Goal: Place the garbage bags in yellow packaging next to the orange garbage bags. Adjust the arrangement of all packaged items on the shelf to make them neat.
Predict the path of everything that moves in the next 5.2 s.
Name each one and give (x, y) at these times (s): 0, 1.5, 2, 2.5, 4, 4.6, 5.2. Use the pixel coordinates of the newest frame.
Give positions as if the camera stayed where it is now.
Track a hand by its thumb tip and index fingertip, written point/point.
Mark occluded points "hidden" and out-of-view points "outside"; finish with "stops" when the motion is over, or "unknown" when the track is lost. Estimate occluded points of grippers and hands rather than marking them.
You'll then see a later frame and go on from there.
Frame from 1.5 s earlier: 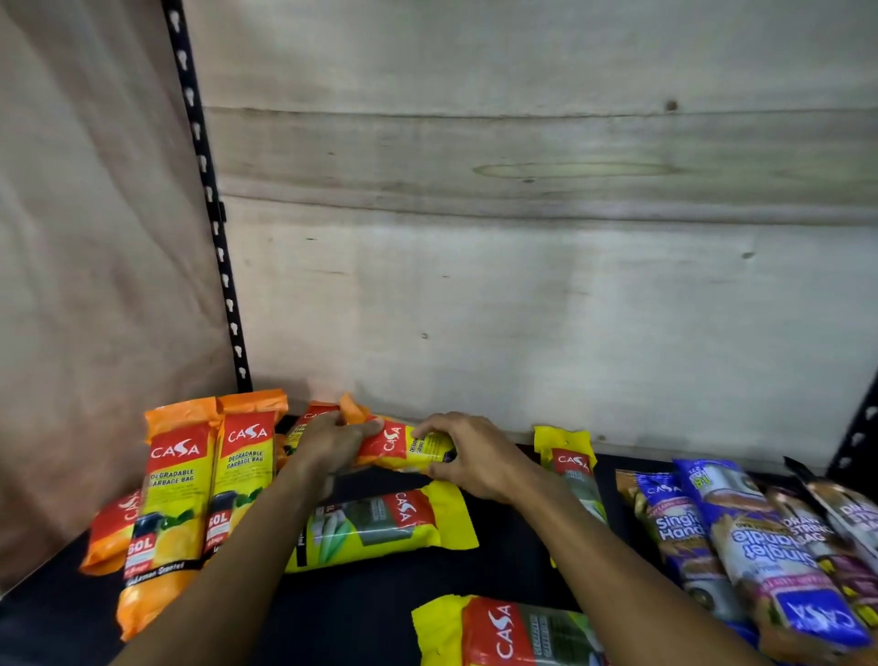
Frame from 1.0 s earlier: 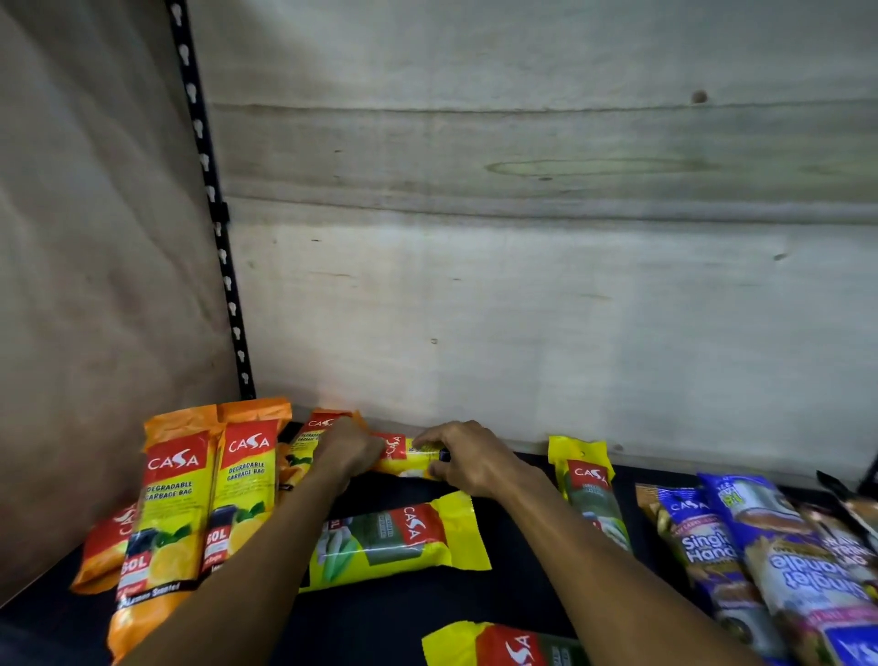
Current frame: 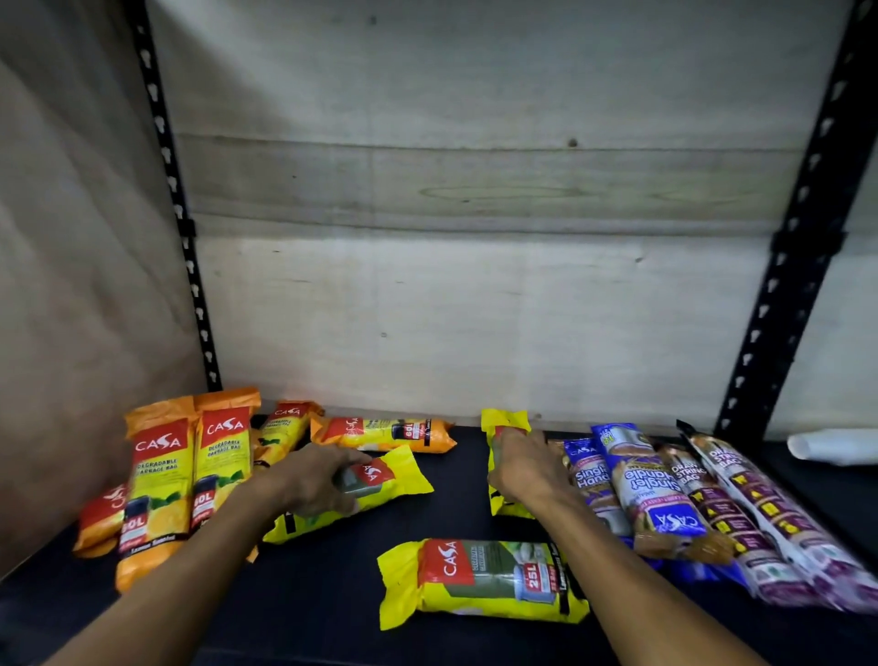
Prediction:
yellow garbage bag pack: (346, 492) (489, 487) (486, 505) stops
yellow garbage bag pack: (510, 463) (550, 489) (596, 559) (596, 559) (596, 559) hidden hidden
yellow garbage bag pack: (483, 579) (483, 579) (471, 566) (481, 491) (529, 499) (543, 499) (543, 499)
left hand: (359, 506)/(372, 450) (506, 466)/(472, 462) (443, 519)/(409, 541) (430, 430)/(412, 443) (519, 474)/(512, 467) (395, 438)/(387, 455) (370, 428)/(361, 440)
right hand: (500, 468)/(504, 445) (530, 488)/(537, 459) (499, 617)/(492, 544) (488, 515)/(504, 469) (535, 461)/(541, 443) (436, 431)/(449, 410) (407, 444)/(399, 417)

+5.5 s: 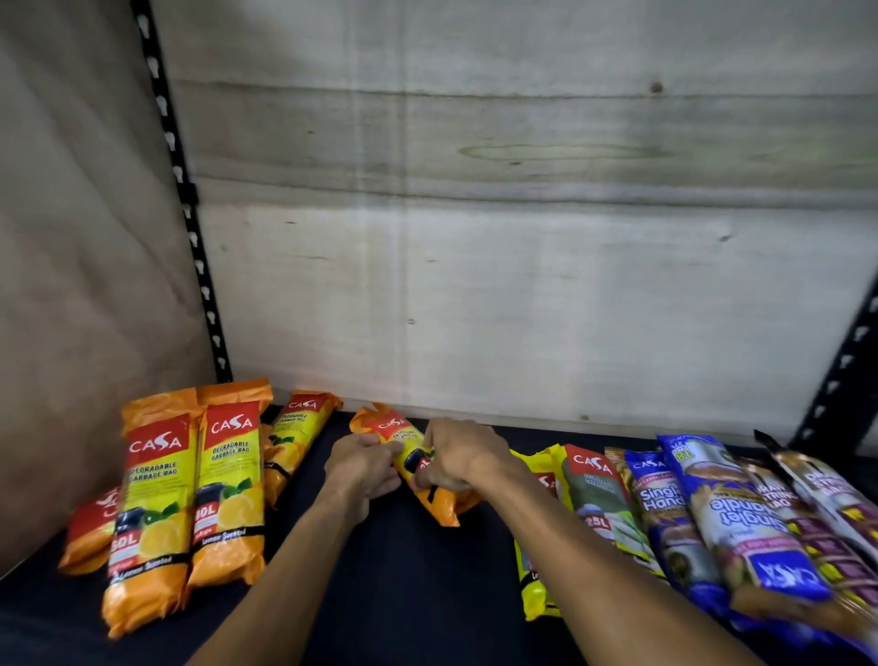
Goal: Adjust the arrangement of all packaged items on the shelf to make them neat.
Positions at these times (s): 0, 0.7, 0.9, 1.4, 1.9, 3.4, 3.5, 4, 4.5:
orange garbage bag pack: (412, 459) (471, 551) (469, 569) (481, 568) stops
orange garbage bag pack: (229, 483) (229, 483) (229, 483) (234, 479) (253, 475) (398, 532) stops
orange garbage bag pack: (292, 437) (292, 437) (292, 437) (292, 437) (292, 437) (292, 439) (296, 439) (317, 439) (336, 515)
left hand: (400, 441)/(382, 441) (460, 509)/(454, 492) (417, 474)/(411, 471) (270, 476)/(221, 458) (266, 488)/(245, 446) (318, 433)/(295, 410) (314, 431)/(301, 405) (328, 434)/(329, 401) (361, 486)/(352, 455)
right hand: (412, 484)/(432, 442) (443, 550)/(472, 518) (438, 557)/(478, 533) (438, 534)/(466, 487) (444, 515)/(469, 486) (439, 526)/(468, 497) (436, 529)/(466, 494) (438, 529)/(467, 483) (441, 530)/(466, 501)

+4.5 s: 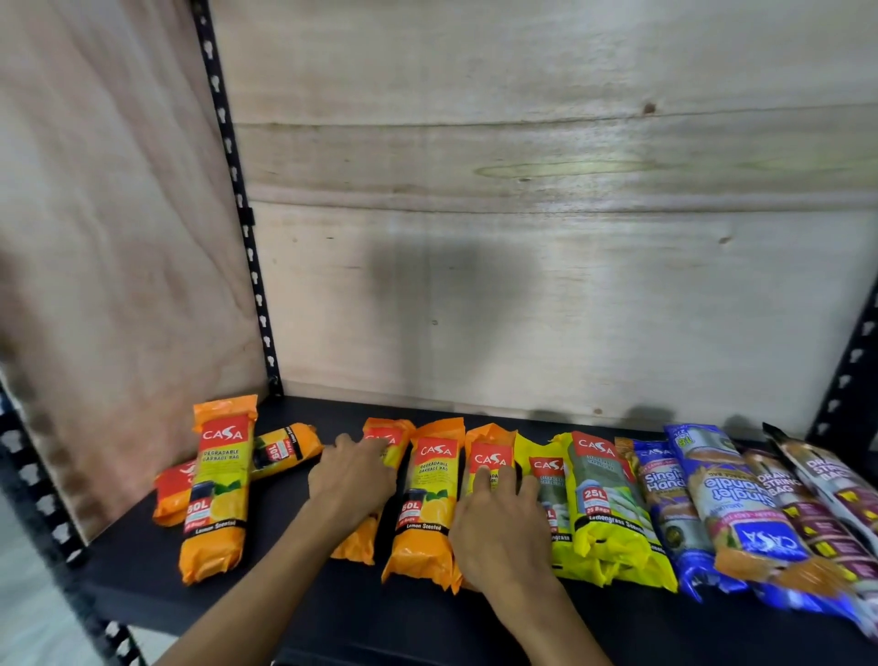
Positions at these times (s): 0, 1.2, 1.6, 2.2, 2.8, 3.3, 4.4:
orange garbage bag pack: (370, 488) (353, 500) stops
orange garbage bag pack: (219, 486) (336, 437) (442, 467) (458, 498) (460, 501) stops
orange garbage bag pack: (239, 470) (239, 470) (239, 470) (239, 470) (239, 470) (241, 462) (394, 431)
left hand: (392, 464)/(384, 439) (363, 421)/(348, 407) (434, 432)/(431, 422) (410, 445)/(408, 432) (341, 452)/(335, 432) (257, 481)/(256, 432) (396, 410)/(394, 410)
right hand: (462, 505)/(486, 483) (445, 430)/(434, 460) (457, 423)/(435, 443) (472, 451)/(488, 463) (479, 458)/(488, 475) (473, 454)/(487, 470) (410, 429)/(423, 425)

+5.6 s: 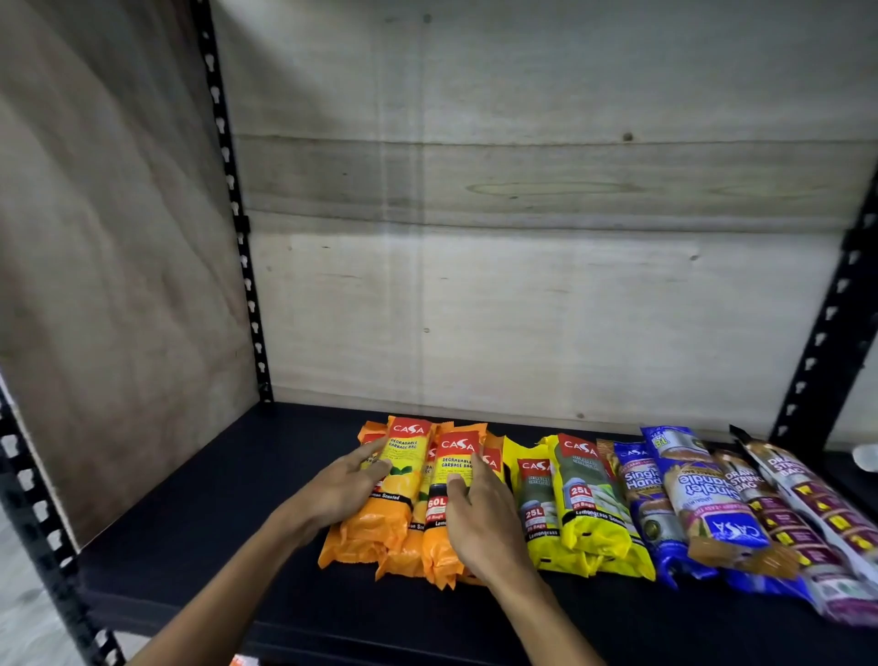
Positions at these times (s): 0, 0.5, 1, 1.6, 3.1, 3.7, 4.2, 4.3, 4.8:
blue singlet bag pack: (704, 496) (704, 496) (704, 496) (704, 496) (703, 483) (696, 417) (690, 461) (691, 475) (714, 489)
left hand: (392, 455)/(387, 430) (391, 454)/(390, 435) (564, 549)/(546, 482) (545, 555)/(541, 495) (722, 525)/(670, 531) (642, 404)/(615, 385) (671, 387)/(648, 396) (681, 405)/(642, 402) (692, 448)/(680, 454)
right hand: (452, 467)/(473, 443) (455, 462)/(481, 439) (588, 456)/(588, 457) (572, 465)/(584, 452) (650, 440)/(680, 439) (733, 393)/(735, 411) (702, 487)/(709, 516) (693, 487)/(703, 525) (732, 455)/(750, 498)

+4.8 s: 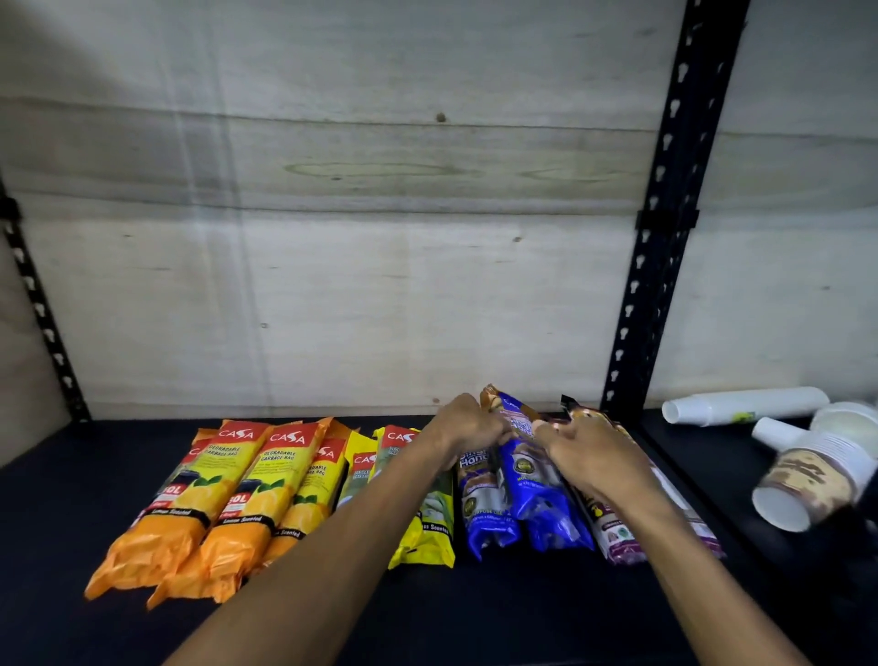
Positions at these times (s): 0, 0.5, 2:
left hand: (507, 422)/(496, 429) (509, 440)/(506, 452) (618, 521)/(580, 488)
right hand: (534, 424)/(554, 462) (516, 437)/(517, 442) (617, 449)/(622, 491)

